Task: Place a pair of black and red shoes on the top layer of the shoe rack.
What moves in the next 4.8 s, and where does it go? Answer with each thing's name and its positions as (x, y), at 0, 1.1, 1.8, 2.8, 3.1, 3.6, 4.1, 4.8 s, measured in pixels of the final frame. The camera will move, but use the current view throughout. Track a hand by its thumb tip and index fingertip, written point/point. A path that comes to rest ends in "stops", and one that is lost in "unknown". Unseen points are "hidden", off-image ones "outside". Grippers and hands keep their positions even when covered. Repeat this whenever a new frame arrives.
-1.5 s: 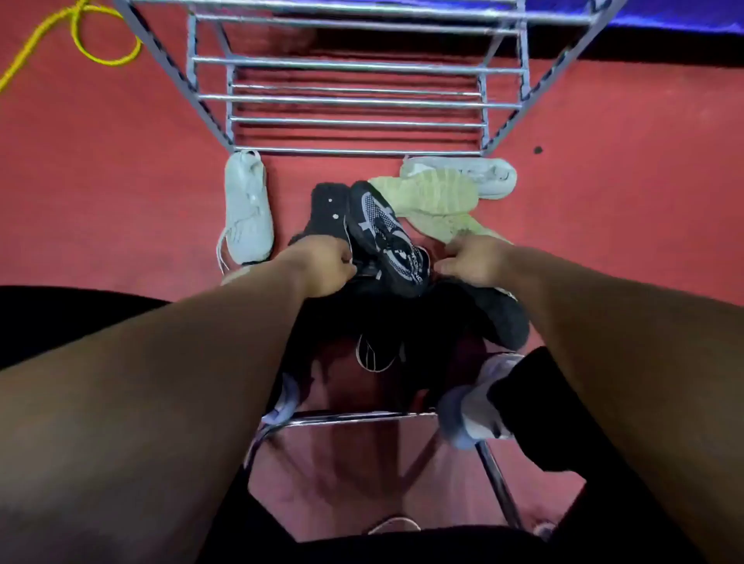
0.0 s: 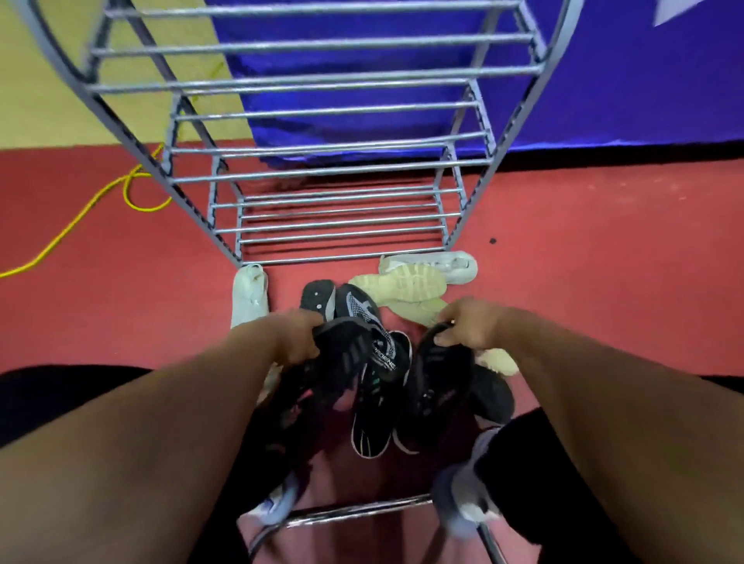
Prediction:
black and red shoe: (325, 366) (300, 236) (353, 217) outside (385, 0) (407, 19) (403, 15) (389, 17)
black and red shoe: (439, 372) (317, 330) (354, 304) (600, 52) outside (495, 12) (489, 10) (490, 8)
left hand: (317, 349)/(318, 340) (226, 204)/(248, 206) (330, 202)/(348, 222) (360, 78)/(367, 84) (386, 61)/(400, 53) (406, 56)/(409, 33) (398, 40)/(404, 26) (385, 37)/(372, 42)
right hand: (436, 340)/(441, 335) (345, 229)/(346, 285) (384, 204)/(374, 251) (725, 63)/(733, 81) (571, 15)/outside (507, 67)/(470, 100) (493, 79)/(474, 90) (494, 58)/(469, 92)

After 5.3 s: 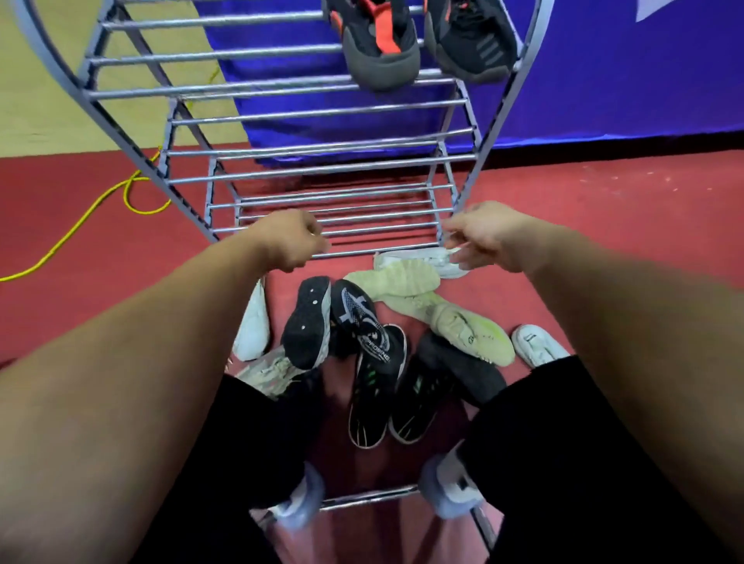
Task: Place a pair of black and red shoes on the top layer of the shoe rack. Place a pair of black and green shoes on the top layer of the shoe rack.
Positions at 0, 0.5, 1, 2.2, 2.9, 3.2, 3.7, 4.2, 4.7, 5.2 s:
black and green shoe: (374, 390) (374, 390) (374, 390) (351, 381) (252, 288) (248, 270) (245, 233) (187, 174) (136, 136) (70, 45)
black and green shoe: (418, 398) (418, 398) (418, 398) (419, 358) (467, 272) (460, 265) (440, 246) (449, 194) (477, 0) (325, 70)
left hand: (328, 243)/(316, 251) (364, 384)/(359, 390) (356, 395)/(353, 396) (364, 383)/(354, 396) (263, 271)/(255, 301) (257, 261)/(258, 283) (251, 232)/(260, 252) (191, 177)/(216, 194) (151, 150)/(181, 139) (171, 210)/(151, 133)
right hand: (441, 225)/(445, 234) (449, 385)/(448, 391) (437, 383)/(430, 386) (444, 350)/(439, 352) (515, 180)/(495, 205) (506, 201)/(490, 203) (503, 193)/(487, 185) (550, 141)/(516, 165) (562, 131)/(534, 85) (367, 215)/(352, 178)

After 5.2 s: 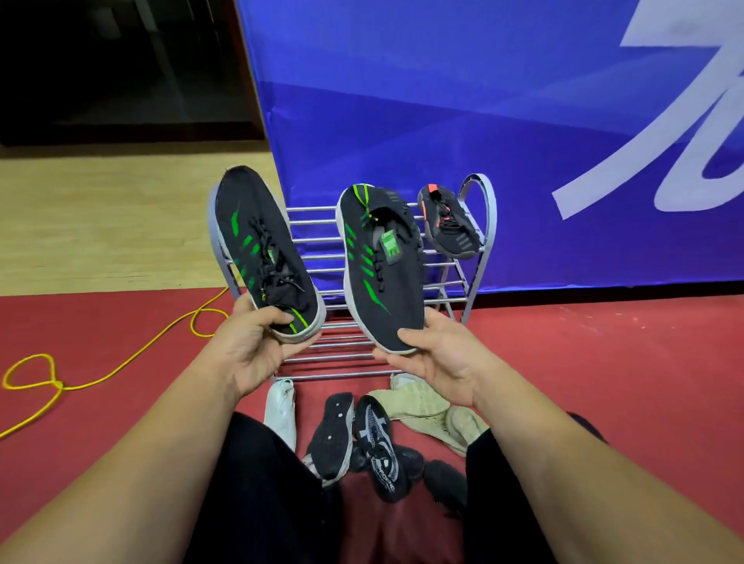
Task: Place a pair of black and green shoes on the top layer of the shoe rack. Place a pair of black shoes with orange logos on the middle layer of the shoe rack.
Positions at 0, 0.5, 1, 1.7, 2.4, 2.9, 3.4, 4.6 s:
black and green shoe: (266, 252) (270, 243) (290, 250) (288, 248) (286, 248) (283, 245) (286, 230) (286, 230)
black and green shoe: (381, 266) (324, 233) (311, 230) (311, 226) (312, 224) (314, 225) (313, 226) hidden
left hand: (292, 325)/(285, 287) (263, 276)/(260, 241) (265, 264)/(262, 239) (255, 256)/(257, 256) (250, 251)/(255, 262) (248, 251)/(244, 263) (228, 256)/(249, 271) (428, 359)/(426, 364)
right hand: (397, 330)/(388, 311) (335, 271)/(329, 264) (320, 260)/(315, 278) (318, 258)/(316, 265) (322, 256)/(321, 260) (323, 255)/(322, 261) (332, 254)/(332, 269) (520, 365)/(520, 377)

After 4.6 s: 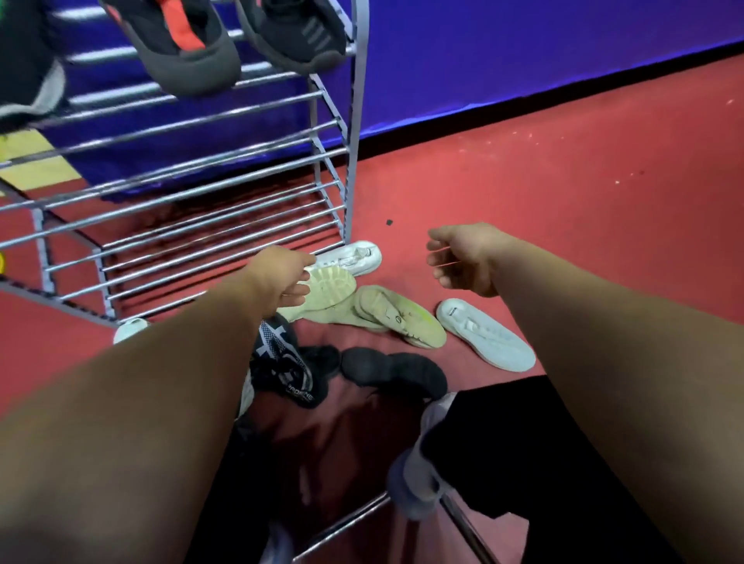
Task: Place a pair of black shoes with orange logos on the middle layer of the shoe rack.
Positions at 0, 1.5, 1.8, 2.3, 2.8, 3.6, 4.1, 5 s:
black shoe with orange logos: (319, 361) (319, 361) (319, 361) (319, 361) (319, 361) (319, 361) (292, 360) (323, 301)
black and white patterned shoe: (287, 361) (231, 346) (238, 358) (238, 358) (238, 358) (238, 358) (238, 358) (271, 346)
black and white patterned shoe: (393, 371) (393, 371) (382, 372) (376, 401) (361, 394) (235, 338) (239, 295) (239, 295)
left hand: (311, 256)/(311, 261) (270, 348)/(280, 347) (309, 372)/(301, 354) (320, 373)/(320, 385) (331, 343)/(346, 389) (230, 336)/(240, 331) (232, 365)/(233, 367) (261, 324)/(263, 345)
right hand: (431, 234)/(432, 250) (283, 378)/(274, 384) (368, 353)/(376, 343) (383, 393)/(380, 377) (332, 367)/(333, 371) (311, 358)/(313, 364) (303, 358)/(309, 350) (337, 281)/(337, 276)

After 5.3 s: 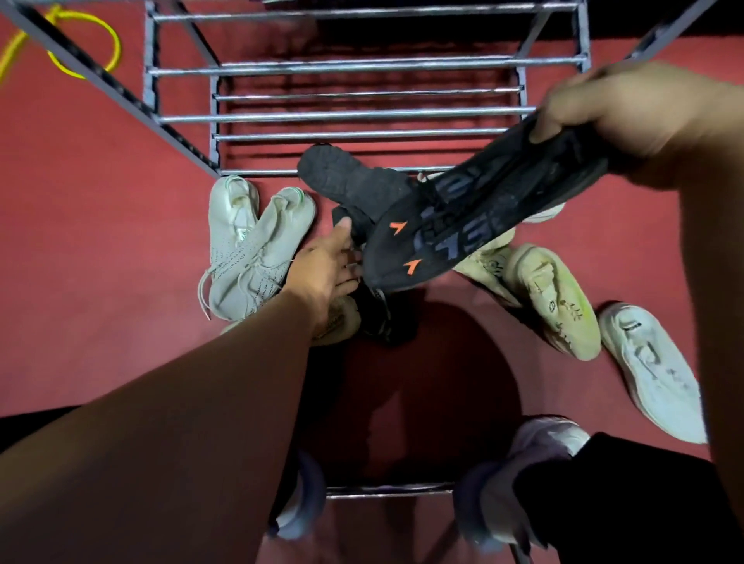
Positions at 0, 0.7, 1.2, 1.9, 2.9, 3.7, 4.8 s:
black shoe with orange logos: (488, 203) (275, 282) (270, 288) (188, 299) outside outside outside
black shoe with orange logos: hidden (299, 387) (294, 392) (380, 303) hidden outside outside
left hand: (353, 221)/(369, 242) (266, 306)/(269, 304) (268, 323)/(269, 327) (165, 328)/(165, 327) unknown
right hand: (532, 138)/(530, 139) (332, 389)/(334, 389) (304, 377)/(308, 372) (425, 297)/(416, 285) unknown

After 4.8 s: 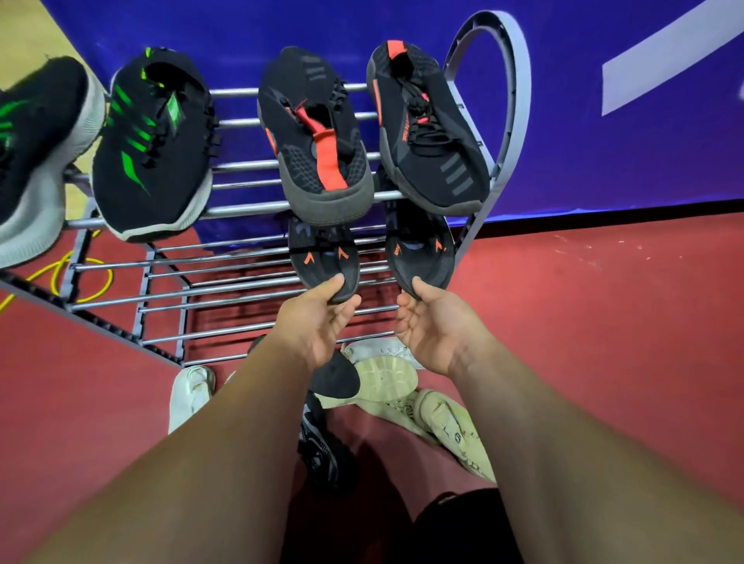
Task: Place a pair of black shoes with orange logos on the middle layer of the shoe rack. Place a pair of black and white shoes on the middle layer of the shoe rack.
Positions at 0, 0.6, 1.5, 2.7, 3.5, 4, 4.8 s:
black shoe with orange logos: (420, 247) (408, 237) stops
black and white patterned shoe: (322, 445) (322, 445) (322, 445) (306, 432) (291, 445) (166, 514) (23, 396)
black and white patterned shoe: (329, 372) (329, 372) (329, 372) (297, 361) (315, 367) (302, 400) (233, 320)
left hand: (348, 278)/(351, 283) (355, 276)/(358, 282) (240, 425)/(248, 430) (319, 467)/(335, 474) (302, 457)/(309, 471) (168, 533)/outside (8, 433)/(33, 462)
right hand: (408, 282)/(400, 293) (384, 286)/(390, 296) (345, 372)/(352, 372) (334, 407)/(336, 351) (323, 384)/(323, 398) (305, 428)/(318, 472) (209, 387)/(217, 382)

